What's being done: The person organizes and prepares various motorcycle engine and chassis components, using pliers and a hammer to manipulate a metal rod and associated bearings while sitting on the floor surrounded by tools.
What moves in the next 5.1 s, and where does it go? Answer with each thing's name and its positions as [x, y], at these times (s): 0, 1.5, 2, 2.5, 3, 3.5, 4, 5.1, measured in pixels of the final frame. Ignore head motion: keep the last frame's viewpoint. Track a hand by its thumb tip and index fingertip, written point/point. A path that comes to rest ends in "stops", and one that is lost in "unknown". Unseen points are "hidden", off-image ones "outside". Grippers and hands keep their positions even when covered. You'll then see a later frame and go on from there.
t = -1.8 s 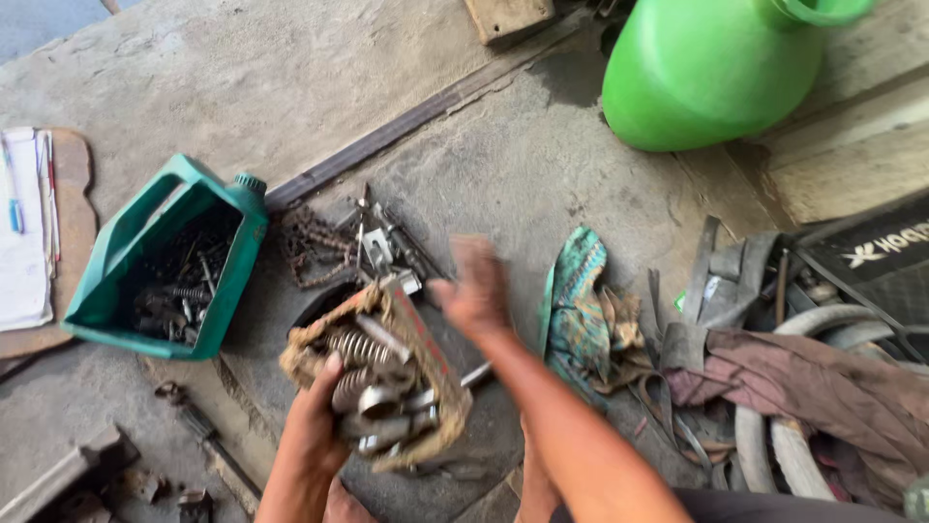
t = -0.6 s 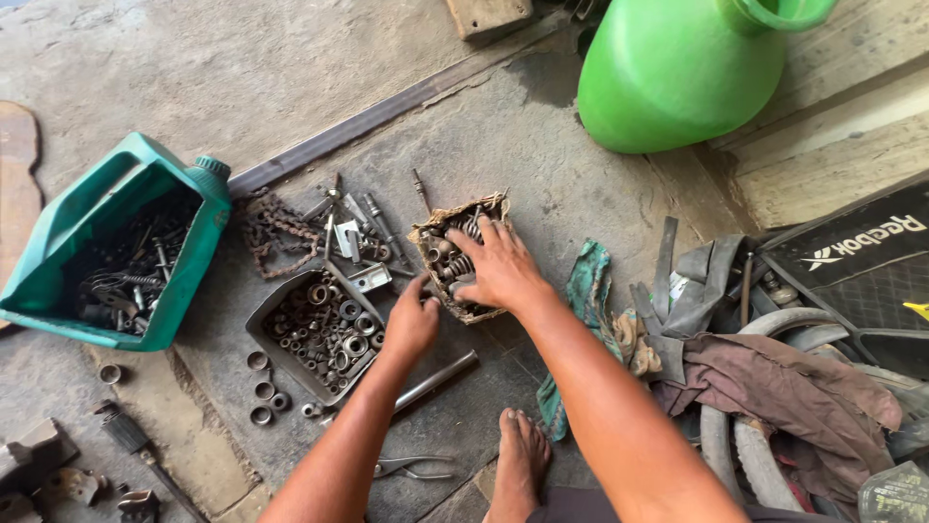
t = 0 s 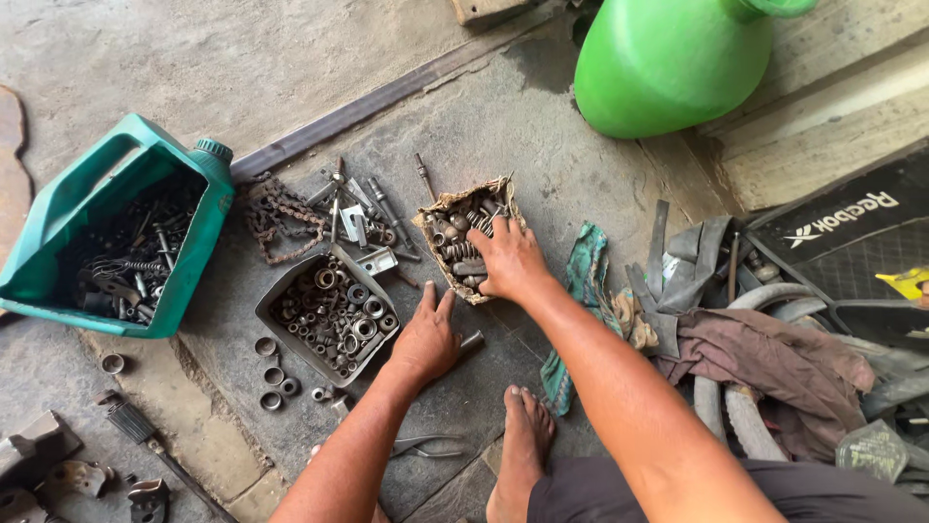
left hand: [459, 337]/[446, 287] [440, 351]/[453, 308] [442, 348]/[452, 308] [441, 346]/[453, 307] [441, 344]/[453, 306] [442, 346]/[455, 306] [445, 346]/[455, 304] [446, 322]/[459, 315]
right hand: [487, 287]/[476, 236] [485, 260]/[492, 258] [501, 254]/[500, 254] [491, 254]/[493, 251] [488, 259]/[493, 255] [495, 249]/[497, 251] [506, 247]/[505, 238] [521, 257]/[512, 246]

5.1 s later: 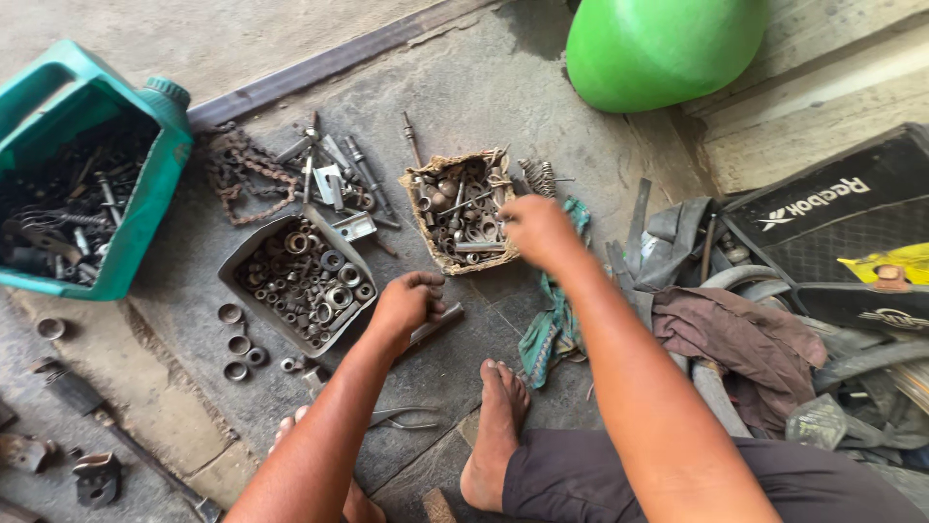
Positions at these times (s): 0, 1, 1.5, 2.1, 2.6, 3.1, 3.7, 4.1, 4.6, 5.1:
left hand: [430, 290]/[443, 284] [420, 305]/[430, 298] stops
right hand: [510, 224]/[501, 213] [496, 221]/[507, 222] [471, 245]/[479, 234] [542, 206]/[543, 210] [500, 232]/[483, 235] [506, 235]/[490, 240] [518, 233]/[491, 222] [516, 224]/[496, 211] [522, 233]/[498, 223] [526, 235]/[504, 217]

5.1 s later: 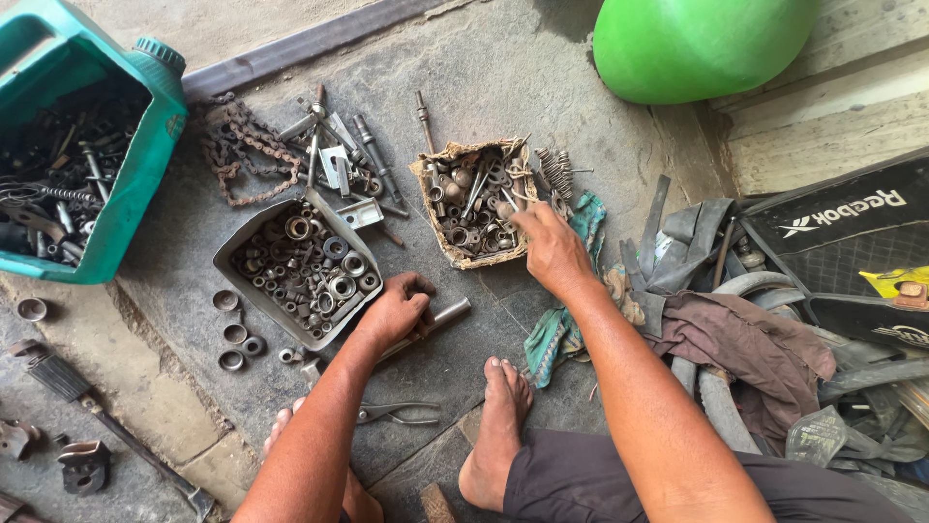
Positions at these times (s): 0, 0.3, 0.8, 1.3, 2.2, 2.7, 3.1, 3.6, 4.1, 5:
string tangled with metal parts: [518, 171] [518, 171] [518, 171] [518, 171] [518, 171] [518, 179] [528, 187] [581, 177] [646, 165] [575, 185]
right hand: [537, 234]/[515, 213] [523, 227]/[511, 204] [541, 231]/[520, 218] [532, 227]/[515, 220] [545, 199]/[547, 191] [512, 207]/[515, 166] [541, 200]/[544, 186] [645, 161]/[642, 141] [740, 149]/[746, 132] [602, 171]/[599, 158]

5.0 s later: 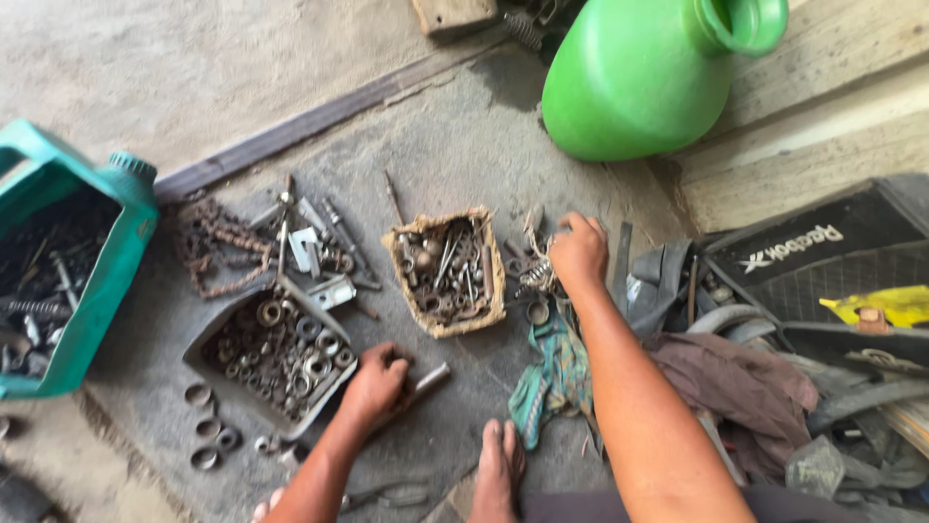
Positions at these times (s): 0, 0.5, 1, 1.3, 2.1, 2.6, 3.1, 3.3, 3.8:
rusty coil spring: [523, 26] [500, 8] [486, 97] [522, 181] [502, 139] stops
thin metal axle pin: [393, 198] [393, 198] [393, 198] [393, 198] [391, 185] [362, 193] [344, 231] [345, 232] [339, 223]
left hand: [404, 365]/[409, 361] [402, 381]/[404, 387] [408, 374]/[405, 378] [405, 372]/[403, 375] [408, 352]/[404, 355] [409, 349]/[399, 351] [410, 351]/[404, 351] [409, 352]/[411, 357] [410, 349]/[405, 349]
right hand: [564, 239]/[560, 227] [496, 56]/[509, 11] [497, 128]/[506, 112] [528, 214]/[542, 194] [394, 195]/[404, 191] [357, 186]/[362, 186] [337, 237]/[342, 228] [340, 242]/[342, 229] [350, 254]/[338, 227]

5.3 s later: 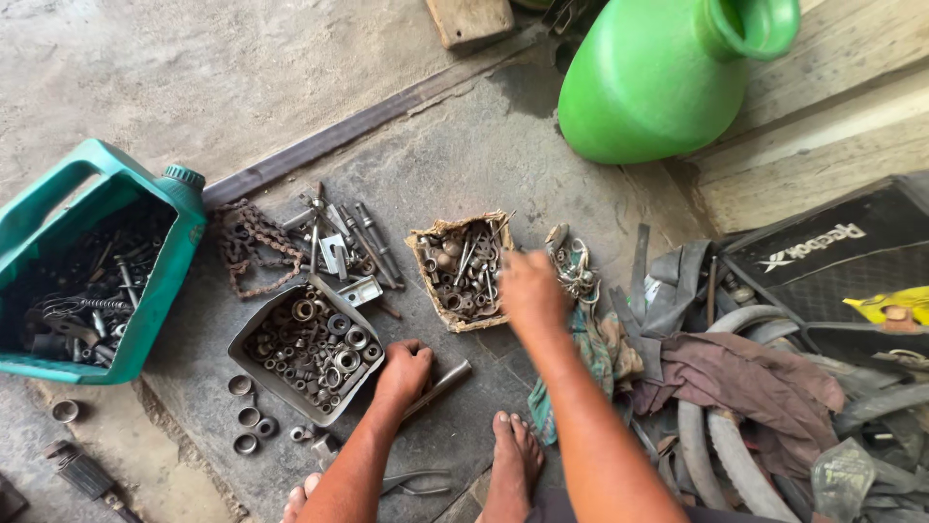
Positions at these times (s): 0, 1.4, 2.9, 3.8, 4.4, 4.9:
small round metal bushing: hidden hidden hidden [362, 363] outside [155, 504]
left hand: [429, 353]/[434, 362] [430, 349]/[429, 356] [426, 345]/[437, 354] [335, 347]/[371, 326] outside outside
right hand: [509, 274]/[508, 258] [465, 285]/[469, 269] [479, 276]/[470, 252] [369, 387]/[362, 364] outside [160, 514]/[146, 491]

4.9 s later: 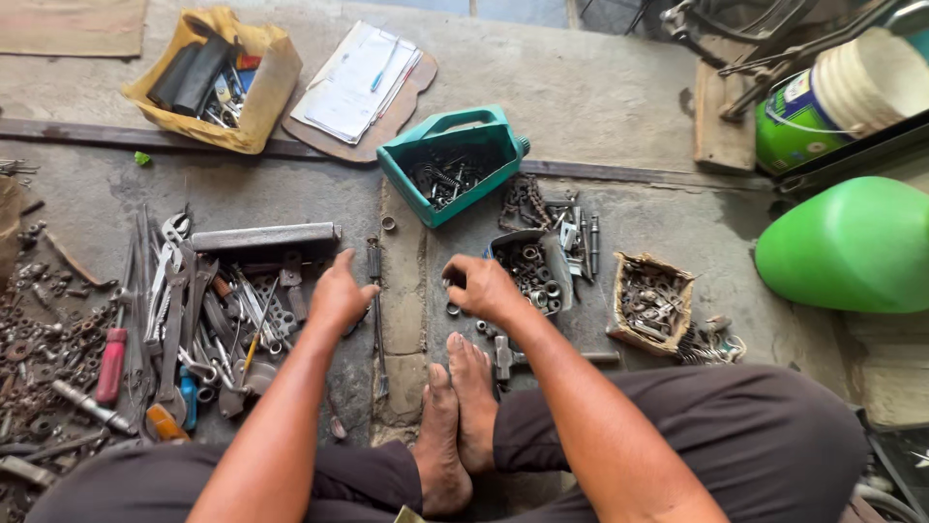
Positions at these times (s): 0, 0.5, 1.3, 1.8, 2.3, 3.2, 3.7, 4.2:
long metal rod with thick dark end: [377, 317] [365, 335] [489, 320] [485, 329] [490, 333] [480, 330] [485, 325] [474, 331]
small round metal bushing: [449, 282] [433, 258] [523, 315] [509, 331] [512, 341] [529, 326] [518, 350] [522, 368]
left hand: [376, 288]/[347, 246] [365, 268]/[350, 247] [514, 327]/[508, 301] [519, 335]/[512, 318] [517, 348]/[513, 326] [505, 345]/[498, 312] [514, 366]/[509, 333] [510, 387]/[510, 368]
right hand: [450, 288]/[447, 273] [442, 263]/[433, 249] [528, 324]/[522, 304] [524, 342]/[512, 318] [523, 357]/[510, 332] [525, 348]/[519, 318] [525, 367]/[521, 337] [528, 377]/[517, 352]

